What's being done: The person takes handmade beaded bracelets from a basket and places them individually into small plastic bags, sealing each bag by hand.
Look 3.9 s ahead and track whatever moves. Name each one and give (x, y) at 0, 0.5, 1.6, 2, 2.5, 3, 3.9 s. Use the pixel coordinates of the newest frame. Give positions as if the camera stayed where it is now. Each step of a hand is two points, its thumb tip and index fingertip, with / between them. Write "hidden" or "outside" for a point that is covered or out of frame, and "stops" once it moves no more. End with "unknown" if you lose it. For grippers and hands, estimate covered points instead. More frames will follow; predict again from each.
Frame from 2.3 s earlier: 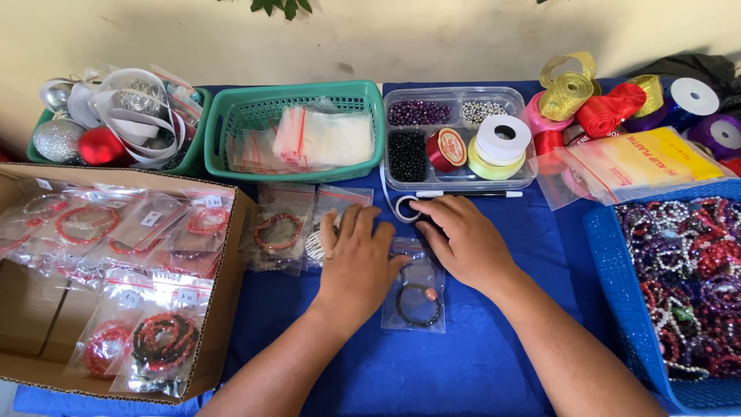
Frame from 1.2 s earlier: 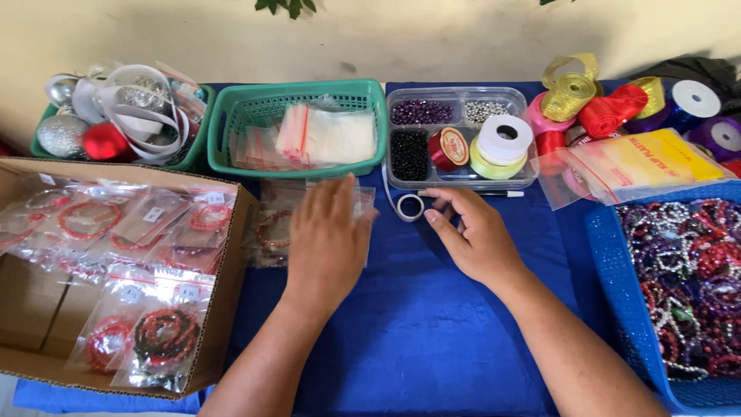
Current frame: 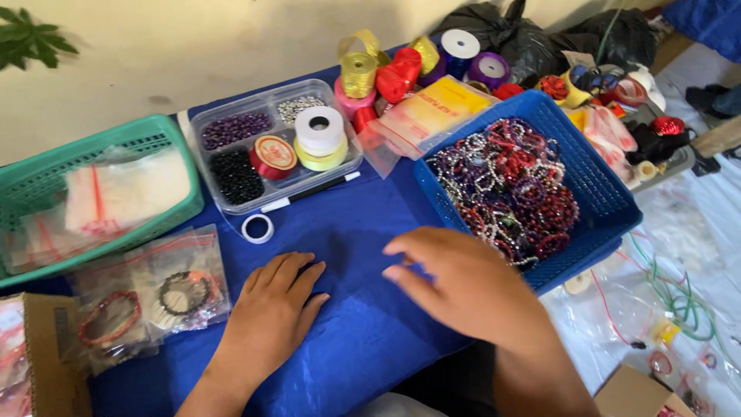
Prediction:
black and silver beaded bracelet: hidden hidden hidden (385, 230) (279, 249) (289, 278) (288, 294)
left hand: (324, 301)/(320, 265) (328, 301)/(328, 264) (329, 305)/(327, 262) (320, 291)/(314, 254) (275, 268)/(275, 272) (291, 284)/(280, 292) (119, 210)/(83, 219)
right hand: (390, 276)/(394, 250) (470, 230)/(481, 222) (501, 185)/(505, 179) (411, 207)/(407, 201) (311, 227)/(306, 215) (312, 249)/(310, 242) (312, 262)/(312, 248)

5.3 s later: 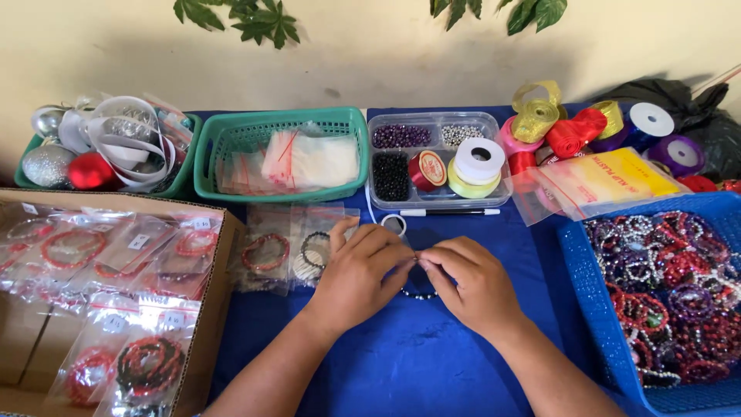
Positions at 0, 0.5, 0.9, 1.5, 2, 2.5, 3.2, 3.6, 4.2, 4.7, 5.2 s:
black and silver beaded bracelet: (419, 281) (419, 281) (419, 281) (419, 281) (424, 282) (454, 231) (442, 248) (423, 276) (416, 285) (407, 291) (407, 285)
small clear zip bag: (411, 248) (392, 242) (395, 241) (409, 255) (401, 260) (413, 276) (414, 282) (409, 295) (406, 300) (408, 296) (408, 287)
left hand: (407, 270)/(410, 250) (418, 269)/(412, 257) (409, 266)/(411, 260) (407, 266)/(404, 223) (388, 247)/(386, 241) (402, 259)/(404, 255) (400, 256)/(406, 246) (410, 268)/(413, 255) (415, 276)/(414, 261) (412, 269)/(414, 259) (408, 258)/(409, 253)
right hand: (424, 266)/(425, 254) (424, 267)/(424, 257) (423, 264)/(422, 259) (428, 262)/(430, 258) (429, 279)/(431, 257) (469, 231)/(468, 224) (469, 240)/(459, 238) (443, 264)/(438, 258) (430, 276)/(421, 246) (430, 267)/(432, 257) (432, 268)/(432, 259)

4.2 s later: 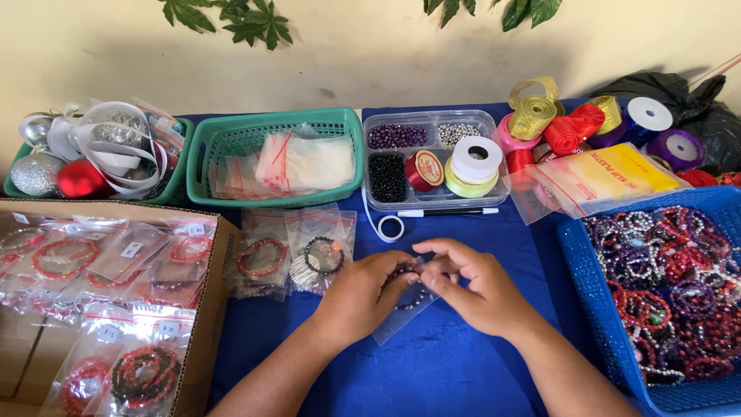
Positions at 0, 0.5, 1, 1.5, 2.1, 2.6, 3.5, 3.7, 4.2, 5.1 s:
black and silver beaded bracelet: (412, 290) (404, 296) (403, 290) (411, 313) (415, 306) (417, 315) (417, 312) (417, 312) (415, 312) (393, 291)
small clear zip bag: (404, 305) (406, 301) (406, 291) (415, 295) (415, 294) (417, 297) (416, 291) (416, 292) (415, 293) (398, 282)
left hand: (413, 280)/(411, 264) (409, 273)/(411, 262) (405, 261)/(406, 257) (409, 276)/(399, 244) (403, 281)/(412, 260) (394, 291)/(392, 264) (394, 286)/(391, 255) (394, 287)/(391, 256) (393, 288)/(388, 257) (386, 262)/(377, 259)
right hand: (428, 279)/(418, 249) (428, 271)/(429, 260) (429, 271)/(429, 262) (427, 272)/(427, 255) (425, 283)/(426, 267) (415, 298)/(412, 258) (439, 277)/(433, 262) (440, 277)/(436, 261) (438, 273)/(439, 259) (420, 285)/(427, 243)

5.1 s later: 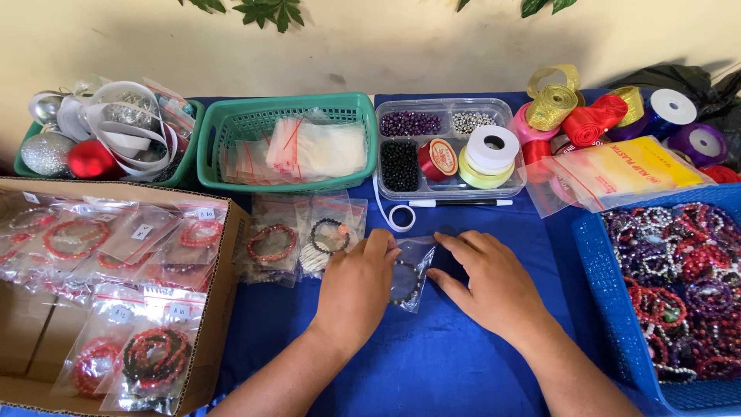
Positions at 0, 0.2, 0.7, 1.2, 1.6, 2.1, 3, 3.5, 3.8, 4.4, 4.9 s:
black and silver beaded bracelet: (402, 283) (409, 286) (424, 279) (452, 260) (446, 253) (461, 256) stops
small clear zip bag: (408, 273) (412, 269) (425, 255) (454, 244) (450, 237) (461, 232) stops
red beaded bracelet: hidden hidden hidden hidden hidden hidden (671, 266) (440, 256) (420, 254) (405, 255) (421, 262)
left hand: (396, 253)/(386, 250) (406, 261)/(393, 234) (410, 261)/(401, 228) (427, 282)/(422, 242) (427, 286)/(422, 245) (429, 286)/(425, 246) (433, 283)/(429, 246) (429, 267)/(429, 246) (413, 256)/(405, 250) (404, 251)/(397, 245) (384, 223)/(362, 197)
right hand: (430, 277)/(438, 235) (432, 273)/(442, 231) (420, 301)/(419, 260) (443, 281)/(448, 235) (433, 277)/(439, 227) (528, 258)/(542, 227) (698, 265)/(703, 263) (447, 251)/(443, 247) (416, 275)/(412, 238) (410, 277)/(406, 243) (426, 258)/(434, 221)

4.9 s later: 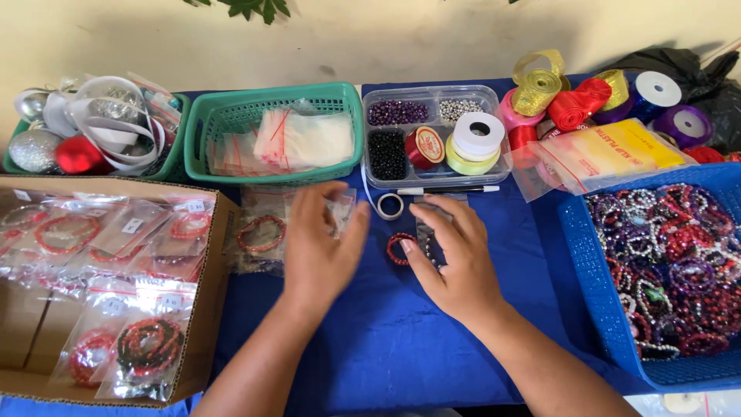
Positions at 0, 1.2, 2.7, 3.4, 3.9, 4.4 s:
small clear zip bag: hidden (400, 227) (395, 218) (416, 221) (395, 224) (375, 220)
left hand: (366, 212)/(344, 187) (389, 241)/(394, 226) (411, 245)/(408, 231) (406, 253)/(389, 261) (377, 232)/(381, 219) (369, 229)/(363, 226)
right hand: (408, 246)/(415, 209) (412, 244)/(413, 230) (418, 251)/(418, 239) (439, 222)/(445, 222) (421, 234)/(432, 216) (404, 263)/(409, 250)

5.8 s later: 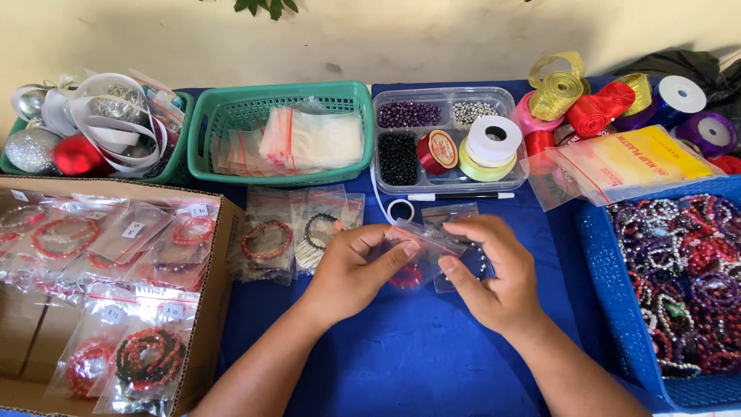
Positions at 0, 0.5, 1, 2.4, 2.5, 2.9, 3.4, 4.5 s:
red beaded bracelet: (405, 273) (423, 297) (430, 296) (411, 291) (414, 290) (440, 276) (468, 265) (460, 265)
small clear zip bag: (417, 255) (418, 275) (422, 279) (412, 273) (415, 271) (439, 251) (456, 245) (457, 248)
left hand: (411, 251)/(417, 244) (416, 288)/(412, 255) (421, 282)/(413, 254) (399, 245)/(399, 245) (401, 245)/(403, 245) (406, 245)/(402, 213) (408, 248)/(398, 205) (408, 251)/(399, 204)
right hand: (442, 261)/(449, 229) (435, 251)/(438, 236) (436, 252)/(436, 244) (439, 253)/(438, 253) (440, 257)/(446, 259) (443, 249)/(441, 225) (460, 233)/(478, 193) (465, 242)/(495, 208)

